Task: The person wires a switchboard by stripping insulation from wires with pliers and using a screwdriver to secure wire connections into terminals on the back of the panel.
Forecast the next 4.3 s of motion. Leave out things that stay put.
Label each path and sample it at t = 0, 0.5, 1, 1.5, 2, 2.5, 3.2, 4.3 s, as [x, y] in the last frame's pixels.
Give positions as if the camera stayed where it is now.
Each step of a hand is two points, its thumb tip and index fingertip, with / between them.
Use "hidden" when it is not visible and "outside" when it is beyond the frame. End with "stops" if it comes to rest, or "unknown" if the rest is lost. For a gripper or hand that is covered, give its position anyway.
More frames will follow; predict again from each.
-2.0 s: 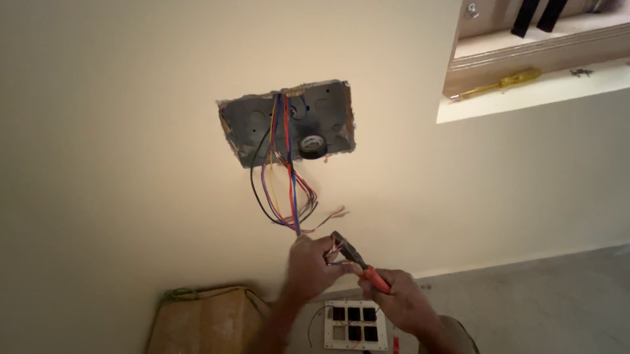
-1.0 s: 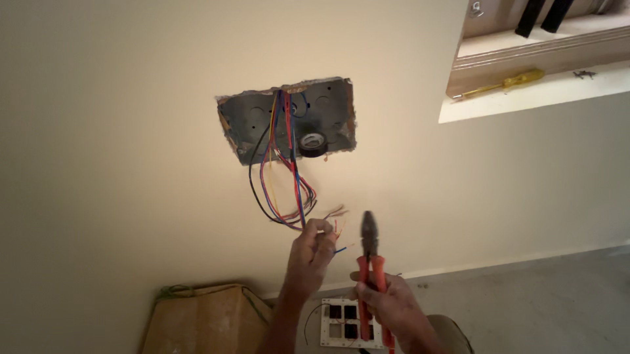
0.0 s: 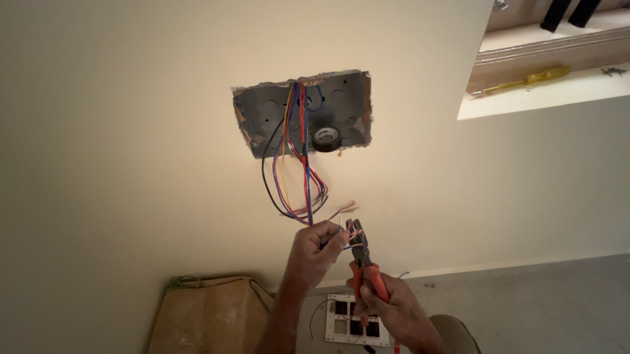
left hand: [344, 235]/[345, 243] [342, 235]/[339, 247] [345, 249]/[331, 256] [348, 253]/[346, 255] [368, 263]/[344, 259] [365, 235]/[352, 235] [337, 254]/[335, 248] [341, 240]/[344, 243]
right hand: [363, 283]/[351, 275] [366, 288]/[354, 276] [375, 286]/[368, 266] [374, 289]/[376, 286] [375, 282]/[384, 295] [362, 274]/[351, 293] [366, 278]/[354, 292] [360, 283]/[354, 290]

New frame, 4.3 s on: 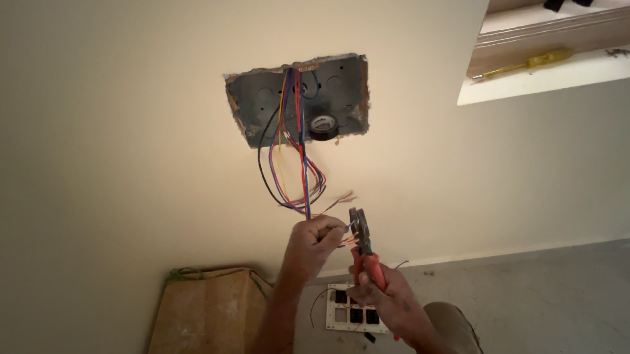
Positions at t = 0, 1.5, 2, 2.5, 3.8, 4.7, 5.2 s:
red-handled pliers: [366, 259] [377, 257] [387, 250] [363, 260] [381, 237] [395, 237] [402, 233]
left hand: [339, 230]/[343, 232] [366, 244]/[345, 240] [357, 222]/[350, 219] [349, 214]/[346, 214] [347, 229]/[350, 226] [354, 236]/[352, 229] [364, 236]/[356, 230]
right hand: [359, 272]/[353, 280] [375, 275]/[370, 277] [372, 260]/[363, 260] [357, 285]/[351, 288] [366, 256]/[361, 243] [372, 255]/[368, 233] [378, 239]/[378, 230]

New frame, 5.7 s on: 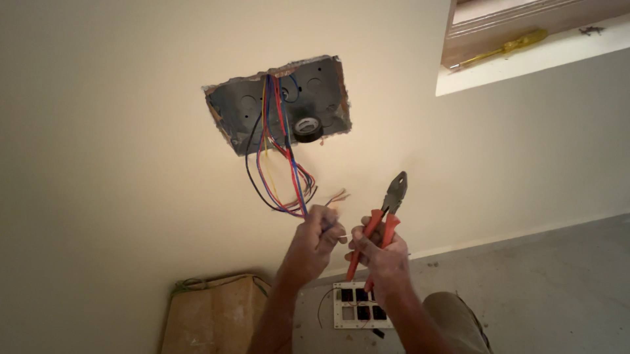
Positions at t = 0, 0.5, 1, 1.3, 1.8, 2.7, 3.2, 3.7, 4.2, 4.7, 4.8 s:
red-handled pliers: [382, 223] [377, 224] [364, 249] [359, 248] [360, 252] [366, 249] [380, 242] [371, 234] [506, 118] [495, 66] [494, 63]
bunch of coloured wires: [298, 188] [287, 189] [288, 184] [288, 185] [285, 185] [288, 186] [297, 188] [292, 181] [290, 185] [309, 174] [308, 178]
left hand: [341, 226]/[334, 219] [335, 252]/[322, 248] [331, 214]/[330, 220] [335, 216]/[330, 224] [334, 227]/[330, 223] [356, 239]/[323, 238] [360, 214]/[344, 218] [332, 211]/[319, 225] [332, 224]/[324, 231] [366, 207]/[357, 201] [365, 211]/[357, 206]
right hand: [358, 231]/[363, 222] [353, 239]/[357, 226] [359, 262]/[350, 251] [354, 262]/[346, 261] [359, 265]/[362, 264] [368, 264]/[373, 274] [376, 245]/[362, 251] [358, 267]/[358, 246] [487, 147]/[507, 107] [500, 93]/[483, 57] [497, 90]/[484, 56]

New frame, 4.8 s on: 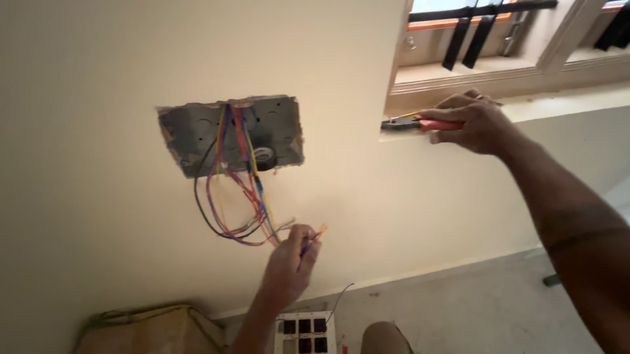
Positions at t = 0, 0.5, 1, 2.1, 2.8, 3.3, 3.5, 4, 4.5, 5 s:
yellow screwdriver: [421, 112] hidden hidden [444, 118] [320, 257] [306, 248] [306, 271] [331, 286] [329, 283] [322, 296]
bunch of coloured wires: [263, 208] [269, 208] [269, 208] [274, 210] [255, 211] [253, 220] [251, 220] [253, 221] [256, 219] [251, 219]
left hand: [316, 244]/[309, 238] [328, 242]/[319, 236] [325, 244]/[317, 239] [328, 240]/[320, 237] [292, 246]/[293, 239] [287, 256]/[291, 254] [284, 256]/[289, 255] [298, 268]/[294, 263] [299, 265]/[297, 261] [295, 264]/[291, 260]
right hand: [432, 144]/[422, 115] [423, 111]/[422, 105] [417, 125]/[413, 115] [416, 113]/[411, 113] [297, 243]/[292, 247] [305, 257]/[303, 238] [303, 254]/[298, 252] [312, 268]/[309, 286] [313, 269]/[314, 268] [304, 277]/[309, 263]

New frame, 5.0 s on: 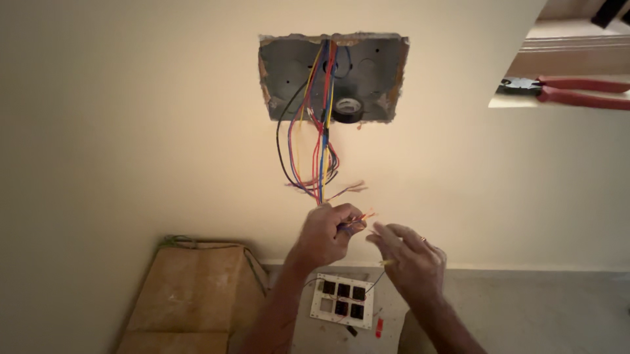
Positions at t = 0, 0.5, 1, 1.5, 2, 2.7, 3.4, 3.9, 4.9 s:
yellow screwdriver: [389, 263] [405, 261] [393, 257] [408, 251] [411, 255] [399, 250] [418, 241] [408, 242] [392, 252]
left hand: [361, 225]/[357, 219] [367, 225]/[365, 221] [356, 227]/[359, 222] [364, 226]/[361, 223] [364, 224]/[363, 222] [362, 216]/[354, 211] [363, 229]/[363, 230] [364, 243]/[360, 231] [364, 235]/[360, 229]
right hand: [369, 240]/[375, 227] [377, 246]/[392, 229] [376, 231]/[376, 247] [379, 239]/[375, 232] [386, 232]/[374, 240] [379, 231]/[373, 236] [377, 230]/[376, 224] [379, 230]/[385, 235] [375, 235]/[379, 239]

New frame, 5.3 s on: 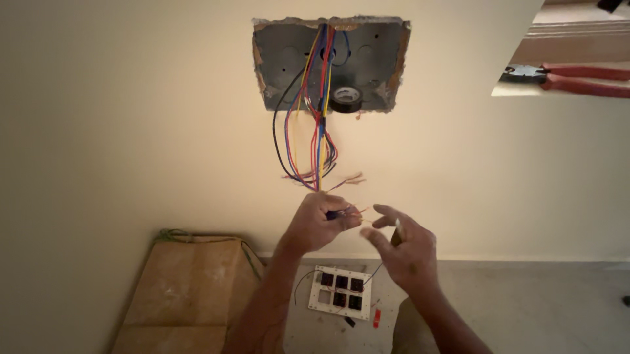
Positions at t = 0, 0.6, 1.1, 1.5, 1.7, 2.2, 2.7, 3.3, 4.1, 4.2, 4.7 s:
yellow screwdriver: [400, 233] [396, 236] [396, 253] [408, 242] [414, 246] [403, 238] [397, 240] [386, 230] [396, 245] [401, 250] [397, 240]
left hand: [358, 221]/[355, 216] [363, 226]/[358, 221] [363, 228]/[360, 219] [371, 231]/[366, 222] [366, 228]/[361, 218] [370, 229]/[366, 223] [363, 224]/[354, 223] [349, 207]/[349, 205] [361, 224]/[364, 216] [364, 226]/[366, 220] [361, 229]/[365, 221]
right hand: [370, 234]/[380, 211] [378, 219]/[370, 241] [371, 227]/[374, 223] [385, 224]/[376, 243] [378, 236]/[380, 228] [382, 224]/[381, 219] [375, 215]/[363, 226] [366, 215]/[359, 222] [375, 229]/[368, 236] [377, 232]/[373, 234] [379, 224]/[374, 235]

